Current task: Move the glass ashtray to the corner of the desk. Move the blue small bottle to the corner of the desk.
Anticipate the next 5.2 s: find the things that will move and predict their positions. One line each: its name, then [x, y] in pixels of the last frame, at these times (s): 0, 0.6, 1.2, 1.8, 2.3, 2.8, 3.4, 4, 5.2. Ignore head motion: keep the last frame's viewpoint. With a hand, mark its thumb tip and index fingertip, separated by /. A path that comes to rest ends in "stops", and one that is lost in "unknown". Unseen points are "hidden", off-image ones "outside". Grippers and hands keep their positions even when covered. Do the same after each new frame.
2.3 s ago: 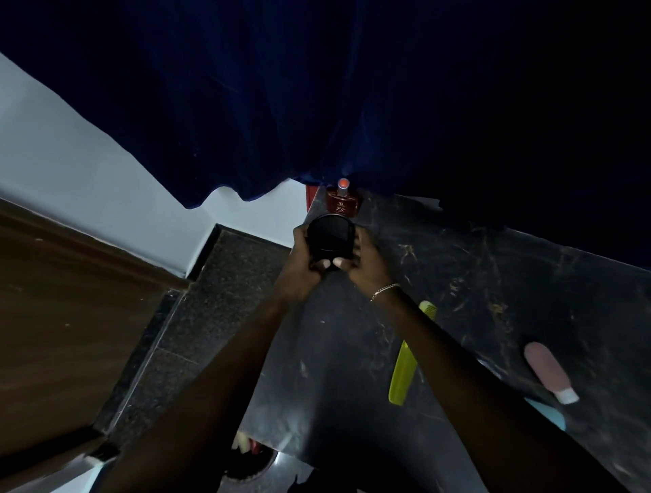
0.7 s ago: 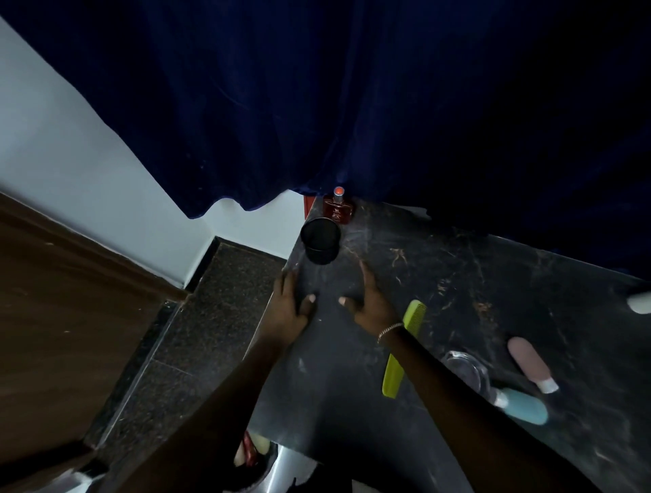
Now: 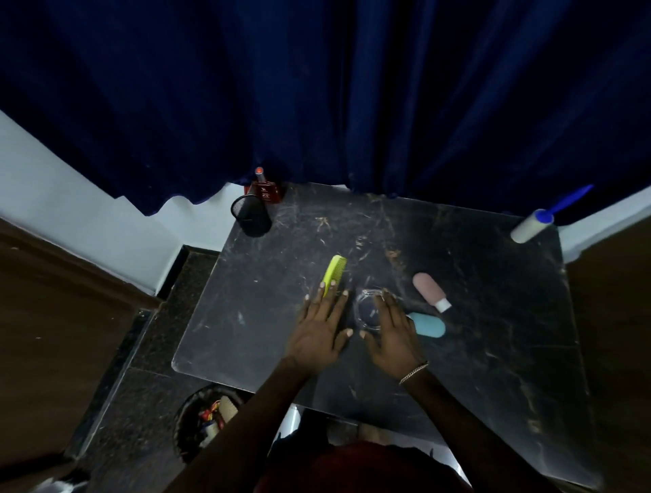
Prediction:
glass ashtray: [370, 309] [374, 310] [364, 306] [314, 219] [308, 202] stops
small blue bottle: [426, 325] [426, 325] [426, 325] [426, 325] [426, 325] [426, 325] [426, 325] [426, 325] [383, 301]
left hand: [349, 327]/[342, 289] [362, 321]/[353, 316] [355, 313]/[350, 301] [300, 229]/[297, 227] [297, 213]/[296, 209] [295, 213]/[293, 208] [318, 260]/[319, 237] [398, 308]/[392, 281] [378, 315]/[373, 306]
right hand: [364, 332]/[378, 294] [385, 296]/[387, 288] [381, 295]/[378, 290] [328, 210]/[326, 214] [320, 196]/[318, 200] [321, 198]/[322, 198] [335, 267]/[351, 243] [420, 311]/[438, 293] [380, 315]/[383, 307]

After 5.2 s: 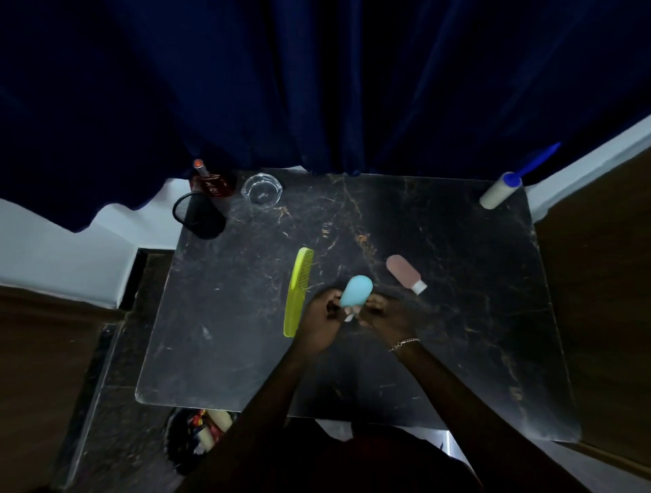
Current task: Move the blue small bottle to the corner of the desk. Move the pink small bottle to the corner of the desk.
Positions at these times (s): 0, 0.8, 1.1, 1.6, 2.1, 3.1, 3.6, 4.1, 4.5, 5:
small blue bottle: [355, 295] [265, 233] [253, 224] stops
small pink bottle: [406, 273] [406, 273] [406, 273] [406, 273] [406, 273] [404, 273] [403, 273] [404, 271] [384, 253] [298, 238]
left hand: [351, 310]/[345, 300] [262, 244]/[258, 234] [248, 238]/[247, 221] [247, 237]/[244, 220] [242, 249]/[232, 226] [358, 280]/[352, 248] [402, 274]/[383, 269] [404, 274]/[400, 274] [381, 263]/[378, 255] [299, 247]/[289, 236]
right hand: [354, 310]/[356, 302] [270, 247]/[273, 241] [259, 236]/[261, 224] [256, 232]/[260, 220] [254, 236]/[265, 211] [373, 270]/[385, 245] [418, 271]/[422, 257] [422, 275]/[415, 269] [396, 260]/[392, 254] [309, 250]/[309, 245]

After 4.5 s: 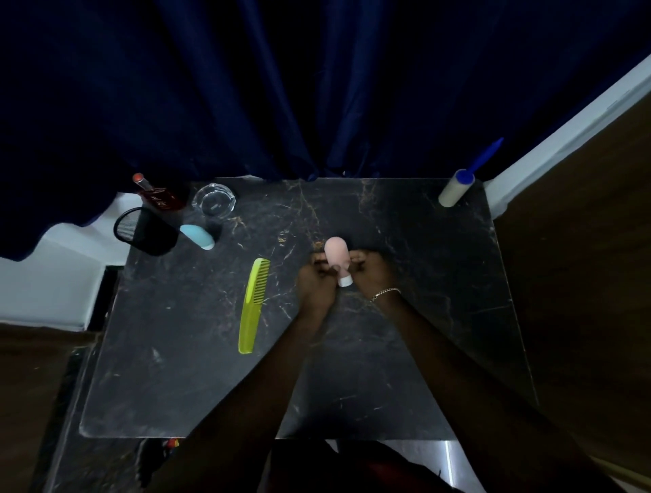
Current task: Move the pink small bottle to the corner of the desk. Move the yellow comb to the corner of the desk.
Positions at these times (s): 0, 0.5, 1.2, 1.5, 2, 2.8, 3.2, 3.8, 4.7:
small pink bottle: [339, 259] [244, 250] [182, 254] [185, 263] [188, 273] stops
yellow comb: [252, 305] [252, 305] [252, 305] [252, 305] [252, 305] [252, 305] [252, 305] [252, 306] [268, 242]
left hand: [335, 270]/[331, 263] [245, 260]/[233, 249] [176, 271]/[170, 255] [179, 274]/[176, 260] [181, 282]/[178, 270] [182, 295]/[167, 271] [223, 318]/[219, 309] [232, 314]/[241, 306] [260, 244]/[263, 234]
right hand: [350, 267]/[347, 261] [257, 263]/[257, 257] [194, 264]/[192, 248] [197, 270]/[198, 249] [197, 280]/[201, 265] [197, 291]/[206, 263] [260, 310]/[267, 298] [262, 314]/[263, 306] [286, 235]/[286, 213]

